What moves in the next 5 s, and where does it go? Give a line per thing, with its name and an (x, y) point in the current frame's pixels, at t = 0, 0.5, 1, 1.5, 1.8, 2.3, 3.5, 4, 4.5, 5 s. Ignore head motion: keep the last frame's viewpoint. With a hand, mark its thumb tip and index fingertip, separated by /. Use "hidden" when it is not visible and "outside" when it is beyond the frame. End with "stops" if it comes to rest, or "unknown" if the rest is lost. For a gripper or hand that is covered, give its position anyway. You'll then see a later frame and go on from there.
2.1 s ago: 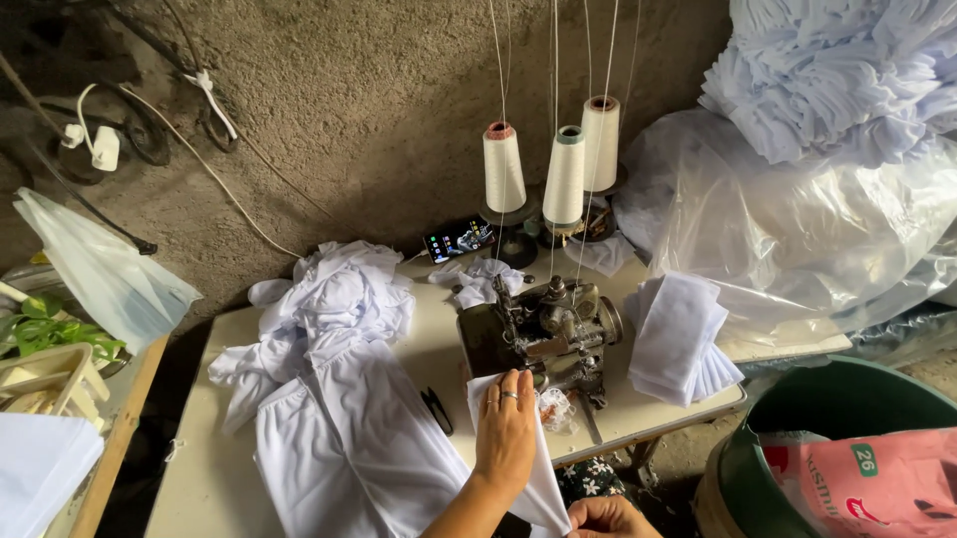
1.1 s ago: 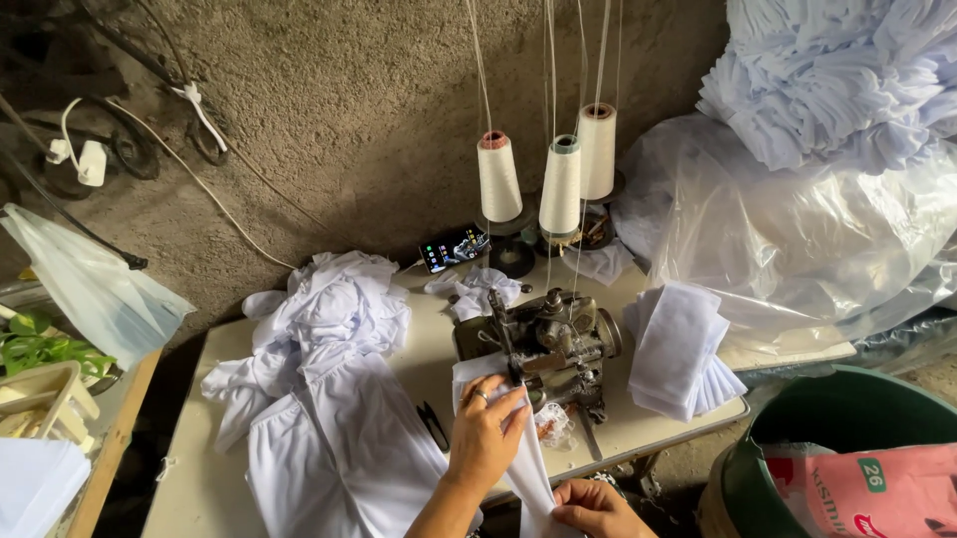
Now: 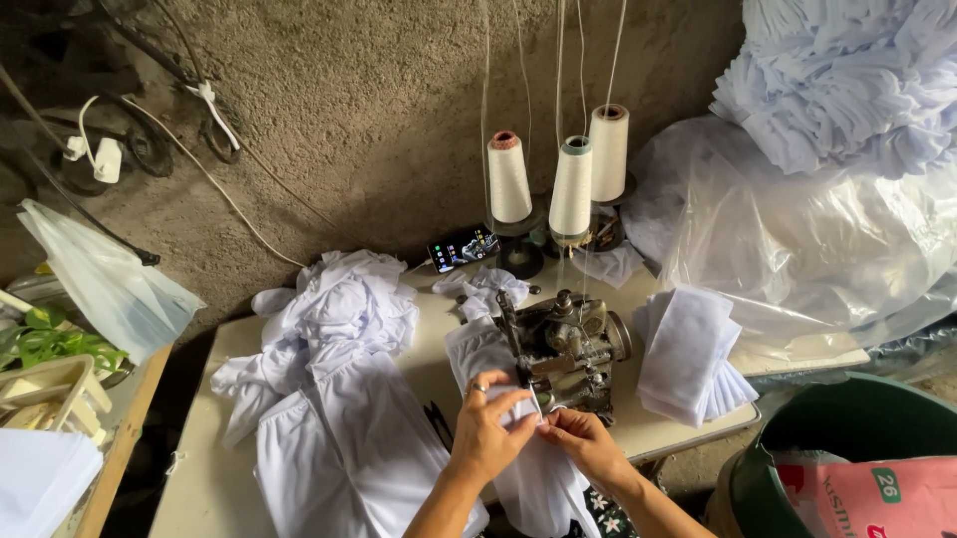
white fabric shorts: (526, 456) (530, 427) (527, 439) (525, 438) (533, 447) (527, 442) (544, 441) (540, 447) (528, 452) (513, 433)
left hand: (536, 415)/(524, 395) (539, 421)/(515, 401) (518, 536)/outside (522, 519)/(514, 524) (488, 522)/(480, 536) (590, 520)/(584, 523) (501, 441)/(498, 437) (532, 411)/(529, 395) (540, 413)/(535, 393) (539, 423)/(532, 402)
right hand: (541, 425)/(537, 435) (552, 463)/(541, 459) (586, 515)/(596, 513) (565, 509)/(549, 511) (617, 497)/(618, 500) (602, 521)/(609, 520) (657, 500)/(652, 466) unknown

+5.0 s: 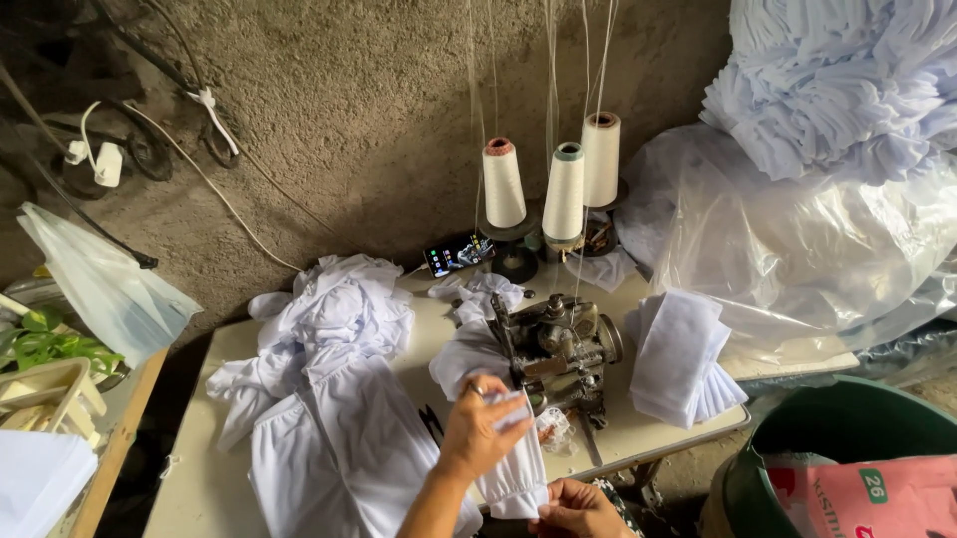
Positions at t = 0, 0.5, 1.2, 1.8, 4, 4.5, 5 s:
white fabric shorts: (505, 433) (501, 416) (489, 381) (467, 362) outside (203, 474) (334, 511)
left hand: (531, 422)/(524, 402) (500, 371)/(494, 365) (467, 319)/(461, 323) (427, 301)/(418, 307) unknown
right hand: (540, 507)/(540, 504) (533, 466)/(548, 465) (532, 424)/(526, 401) (530, 423)/(524, 382) (514, 512)/(507, 500) (342, 382)/(339, 370) (442, 514)/(437, 465)

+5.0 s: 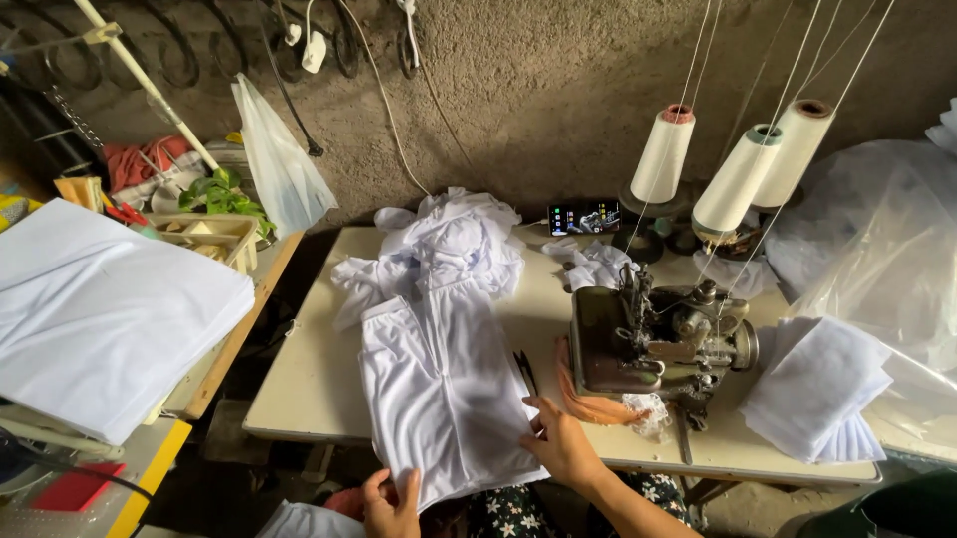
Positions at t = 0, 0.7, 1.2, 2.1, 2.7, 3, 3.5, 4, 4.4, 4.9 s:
white fabric shorts: (371, 278) (373, 277) (385, 257) (605, 451) (709, 462) (662, 505) (636, 467) (595, 464) (549, 473) (521, 464)
left hand: (412, 472)/(386, 472) (385, 296)/(389, 297) (361, 230)/(357, 225) (570, 369)/(590, 351) outside (747, 463)/(758, 438) (767, 421)/(767, 409) (653, 387)/(662, 374) (612, 405)/(609, 404) (553, 408)/(551, 398)
right hand: (521, 443)/(524, 400) (521, 461)/(523, 434) unknown

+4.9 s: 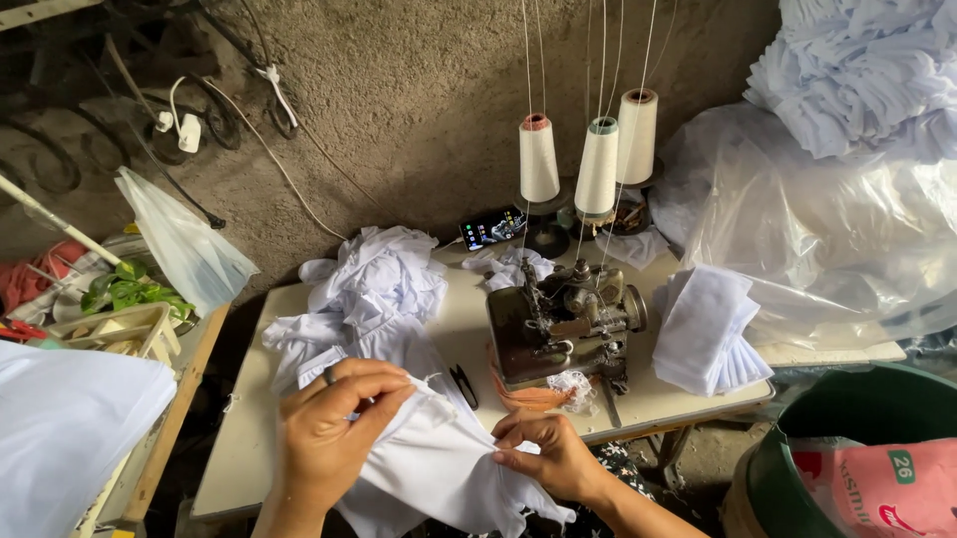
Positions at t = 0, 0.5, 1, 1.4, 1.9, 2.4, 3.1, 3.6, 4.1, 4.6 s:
white fabric shorts: (441, 460) (499, 434) (544, 441) (558, 438) (547, 428) (544, 421) (548, 411) (547, 395) (527, 381) (516, 372)
left hand: (411, 393)/(404, 384) (509, 336)/(508, 332) (526, 376)/(532, 362) (538, 377)/(545, 349) (549, 368)/(548, 350) (554, 373)/(550, 352) (553, 369)/(527, 335) (547, 361)/(501, 326) (446, 386)/(441, 362) (534, 431)/(532, 435)
right hand: (495, 457)/(495, 455) (539, 481)/(534, 458) (566, 506)/(565, 502) (584, 482)/(583, 479) (569, 469)/(571, 471) (561, 435)/(565, 440) (557, 383)/(557, 391) (570, 429)/(570, 425) (632, 434)/(628, 415) (562, 411)/(551, 417)

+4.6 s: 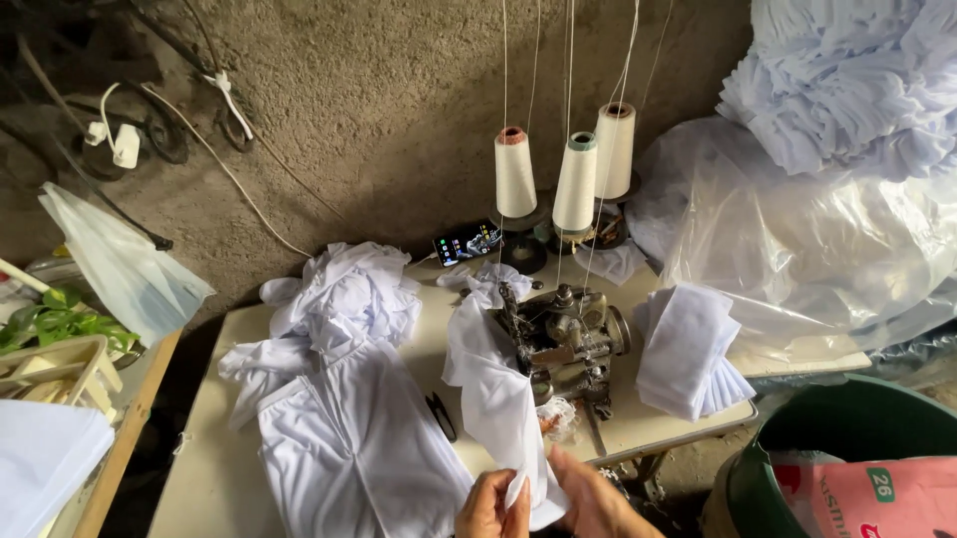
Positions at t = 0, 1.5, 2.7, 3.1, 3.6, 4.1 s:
white fabric shorts: (501, 411) (525, 429) (502, 408) (487, 375) (499, 392) (491, 364)
left hand: (523, 480)/(521, 483) (502, 443)/(528, 452) (535, 410)/(530, 397) (542, 414)/(533, 396) (475, 349)/(477, 320) (467, 306)/(458, 311)
right hand: (551, 452)/(539, 457) (607, 500)/(617, 495) (548, 502)/(548, 502) (543, 466)/(548, 467) (537, 433)/(534, 420) (532, 413)/(527, 387)

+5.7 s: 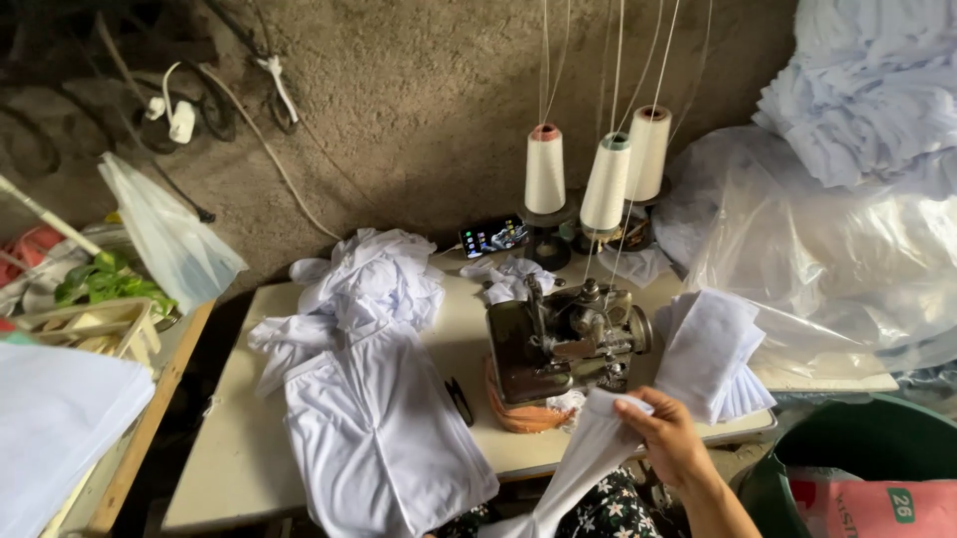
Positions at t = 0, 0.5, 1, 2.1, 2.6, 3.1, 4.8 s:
white fabric shorts: (583, 463) (522, 489) (456, 501) (389, 444) (388, 428) stops
white fabric shorts: (289, 338) (289, 338) (289, 338) (289, 338) (291, 332) (278, 294) (578, 516)
right hand: (624, 405)/(624, 416) (584, 467)/(561, 448) (491, 441)/(489, 442) (464, 475)/(463, 424) unknown

